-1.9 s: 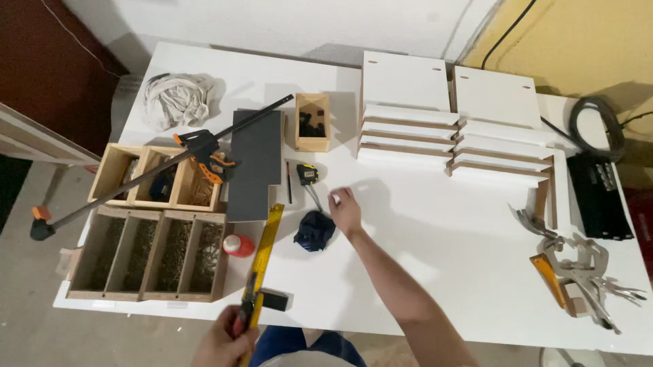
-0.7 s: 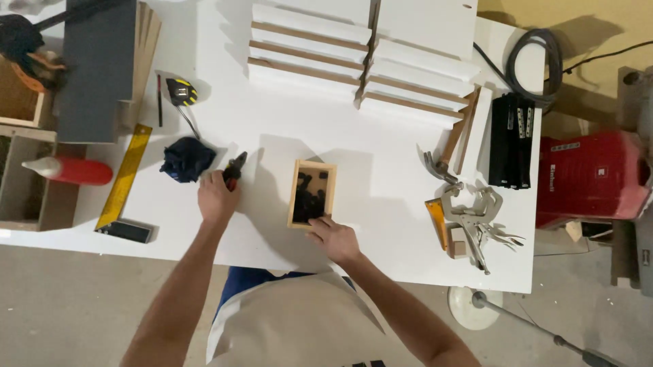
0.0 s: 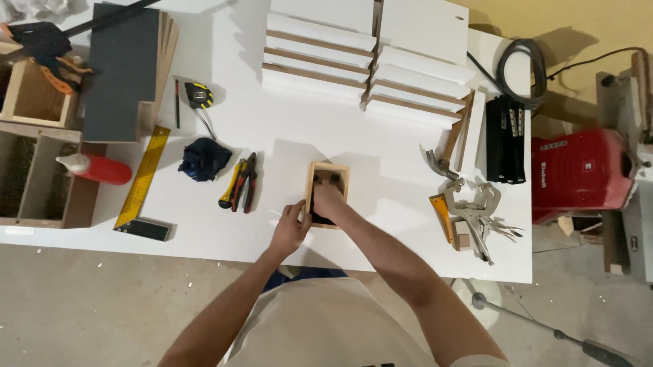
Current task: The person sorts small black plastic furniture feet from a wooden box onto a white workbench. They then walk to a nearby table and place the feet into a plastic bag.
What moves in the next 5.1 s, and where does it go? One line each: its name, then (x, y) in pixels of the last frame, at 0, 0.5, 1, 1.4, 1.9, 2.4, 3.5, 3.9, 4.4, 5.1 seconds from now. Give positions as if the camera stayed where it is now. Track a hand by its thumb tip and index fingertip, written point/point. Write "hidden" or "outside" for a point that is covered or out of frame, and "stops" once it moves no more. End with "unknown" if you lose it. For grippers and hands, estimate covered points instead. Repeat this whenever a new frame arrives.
small wooden box: (328, 194) (326, 201) (327, 203) (330, 204) (332, 201) (296, 189) stops
bunch of small black plastic furniture feet: (143, 0) (143, 0) (143, 0) (143, 0) (143, 0) (357, 180) (363, 188) (364, 189) (378, 165) (425, 170)
left hand: (309, 216)/(304, 201) (305, 221)/(302, 202) (307, 221)/(304, 204) (308, 219)/(304, 202) (308, 221)/(306, 205) (277, 208)/(272, 198) (302, 199)/(299, 192) (298, 197)/(298, 193) (285, 182)/(283, 179) (305, 196)/(306, 179)
right hand: (320, 205)/(318, 196) (313, 224)/(318, 225) (325, 226)/(332, 229) (317, 228)/(322, 227) (317, 225)/(331, 229) (350, 167)/(353, 181) (365, 183)/(365, 181) (393, 184)/(390, 185) (368, 174)/(363, 169) (350, 216)/(346, 225)

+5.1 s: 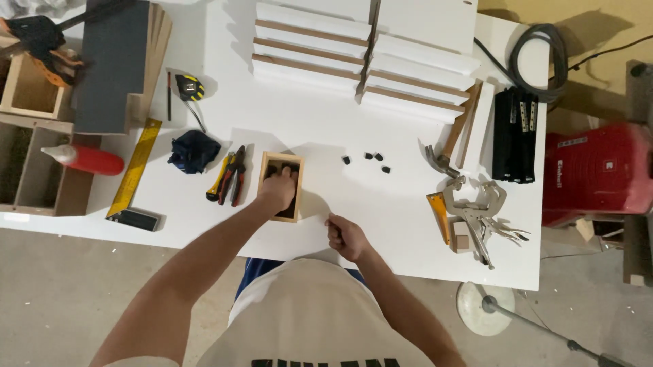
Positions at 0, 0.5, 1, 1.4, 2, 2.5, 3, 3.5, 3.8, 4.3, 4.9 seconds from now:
left hand: (286, 194)/(289, 177) (282, 189)/(289, 176) (294, 190)/(291, 182) (320, 199)/(321, 196) (331, 212)/(332, 205) (310, 197)/(313, 190) (320, 223)/(320, 198) (282, 200)/(289, 181) (277, 198)/(288, 183) (283, 199)/(287, 200) (308, 206)/(307, 194)
right hand: (332, 215)/(328, 224) (321, 206)/(316, 214) (321, 194)/(311, 202) (331, 192)/(317, 198) (336, 193)/(321, 196) (344, 195)/(345, 193) (330, 209)/(324, 225) (328, 216)/(325, 231) (330, 216)/(326, 229) (327, 204)/(324, 217) (321, 194)/(306, 203)

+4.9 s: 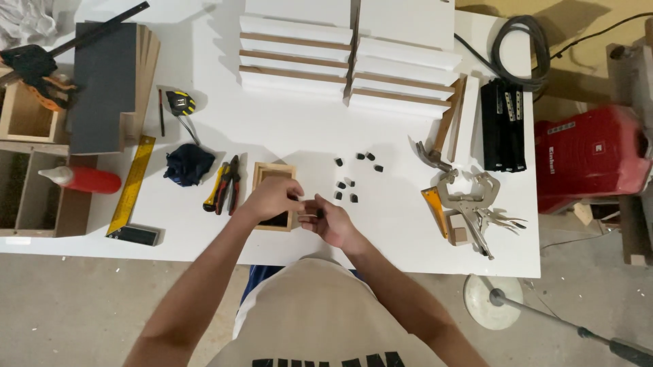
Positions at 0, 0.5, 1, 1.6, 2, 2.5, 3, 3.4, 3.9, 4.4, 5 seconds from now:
left hand: (304, 207)/(303, 195) (282, 209)/(278, 214) (283, 209)/(283, 217) (265, 191)/(259, 182) (260, 235)/(255, 220) (262, 234)/(256, 230) (260, 237)/(255, 235) (260, 238)/(255, 235) (227, 200)/(245, 199) (293, 186)/(304, 188) (307, 185)/(317, 176)
right hand: (316, 195)/(302, 204) (325, 187)/(305, 193) (327, 186)/(308, 193) (310, 167)/(315, 164) (267, 209)/(266, 201) (261, 226)/(265, 220) (263, 232)/(271, 229) (264, 231)/(271, 230) (235, 215)/(247, 192) (309, 191)/(300, 185) (342, 178)/(328, 179)

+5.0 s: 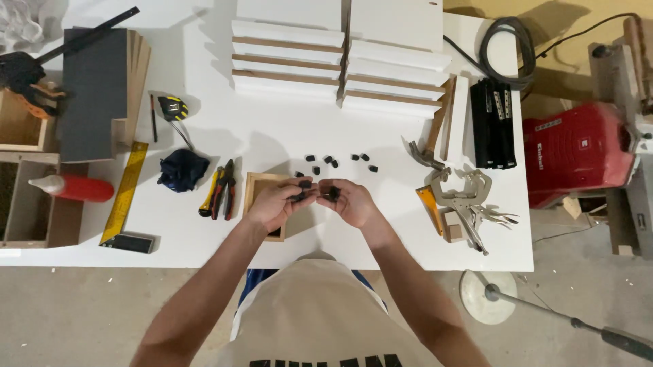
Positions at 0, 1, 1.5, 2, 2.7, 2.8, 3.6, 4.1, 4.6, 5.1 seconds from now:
left hand: (300, 189)/(310, 180) (288, 187)/(296, 183) (220, 218)/(228, 210) (235, 230)/(235, 223) (236, 201)/(255, 200) (248, 202)/(264, 197) (322, 209)/(318, 194) (217, 225)/(217, 221) (235, 228)/(230, 226) (235, 225)/(232, 224)
right hand: (335, 181)/(321, 182) (328, 177)/(333, 178) (249, 224)/(251, 224) (256, 227)/(259, 231) (268, 209)/(267, 197) (279, 205)/(278, 193) (342, 198)/(337, 201) (341, 184)/(337, 186) (272, 218)/(266, 215) (268, 218)/(273, 225)

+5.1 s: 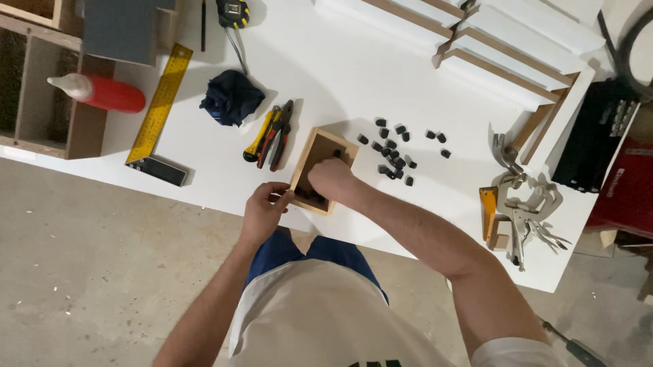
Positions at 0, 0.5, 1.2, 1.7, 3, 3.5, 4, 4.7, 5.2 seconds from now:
small wooden box: (322, 171) (322, 173) (324, 172) (325, 178) (311, 171) (295, 175) (302, 184) (318, 178) (318, 178)
left hand: (292, 192)/(287, 187) (292, 194)/(286, 189) (292, 193)/(288, 189) (294, 196)/(291, 192) (303, 187)/(302, 190) (291, 187)/(291, 184) (279, 181)/(286, 181) (357, 237)/(360, 231) (382, 217)/(380, 200)
right hand: (320, 183)/(324, 192) (319, 174)/(320, 183) (317, 197)/(322, 202) (328, 184)/(331, 188) (390, 227)/(383, 225) (370, 220)/(366, 217) (321, 174)/(328, 191) (402, 202)/(400, 214) (386, 205)/(431, 172)

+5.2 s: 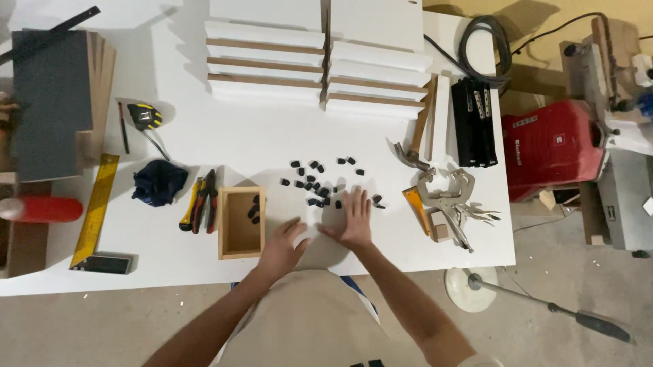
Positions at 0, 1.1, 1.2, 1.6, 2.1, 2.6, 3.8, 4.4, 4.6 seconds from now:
bunch of small black plastic furniture feet: (320, 183) (315, 191) (318, 193) (316, 196) (243, 215) (239, 232) stops
left hand: (309, 239)/(306, 226) (318, 198)/(309, 191) (317, 201)/(307, 195) (319, 212)/(312, 210) (317, 208)/(313, 213) (314, 214)/(306, 222) (229, 223)/(227, 221) (221, 230)/(218, 226) (222, 233)/(219, 226)
right hand: (319, 230)/(344, 190) (319, 200)/(322, 186) (324, 200)/(328, 183) (315, 192)/(324, 192) (228, 215)/(246, 213) (217, 222)/(224, 210) (284, 210)/(292, 207) (213, 216)/(227, 211) (276, 158)/(299, 135)

